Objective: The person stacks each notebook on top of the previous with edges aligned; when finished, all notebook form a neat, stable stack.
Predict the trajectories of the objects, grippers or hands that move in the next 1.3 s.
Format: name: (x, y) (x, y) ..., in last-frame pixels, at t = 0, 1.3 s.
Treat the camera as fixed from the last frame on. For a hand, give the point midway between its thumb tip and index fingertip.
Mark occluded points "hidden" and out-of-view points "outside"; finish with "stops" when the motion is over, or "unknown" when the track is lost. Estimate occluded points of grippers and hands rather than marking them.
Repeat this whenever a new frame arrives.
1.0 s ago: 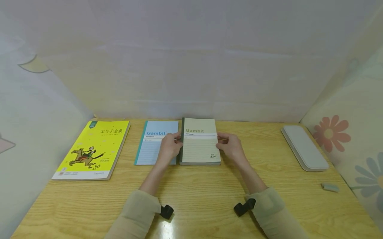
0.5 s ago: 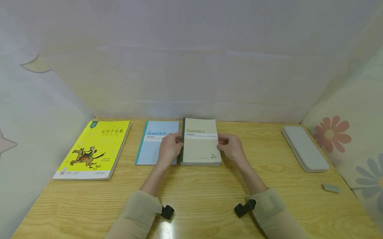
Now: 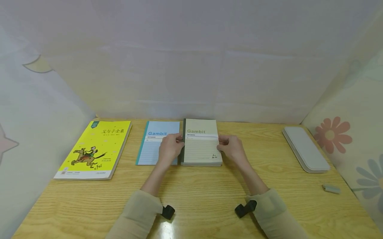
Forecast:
left hand: (178, 138) (167, 131)
right hand: (213, 142) (189, 128)

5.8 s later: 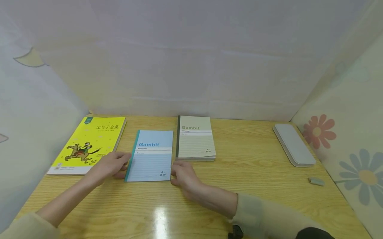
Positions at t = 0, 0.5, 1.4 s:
light blue Gambit notebook: (151, 155) (150, 155) (151, 145)
right hand: (164, 172) (166, 164) (165, 155)

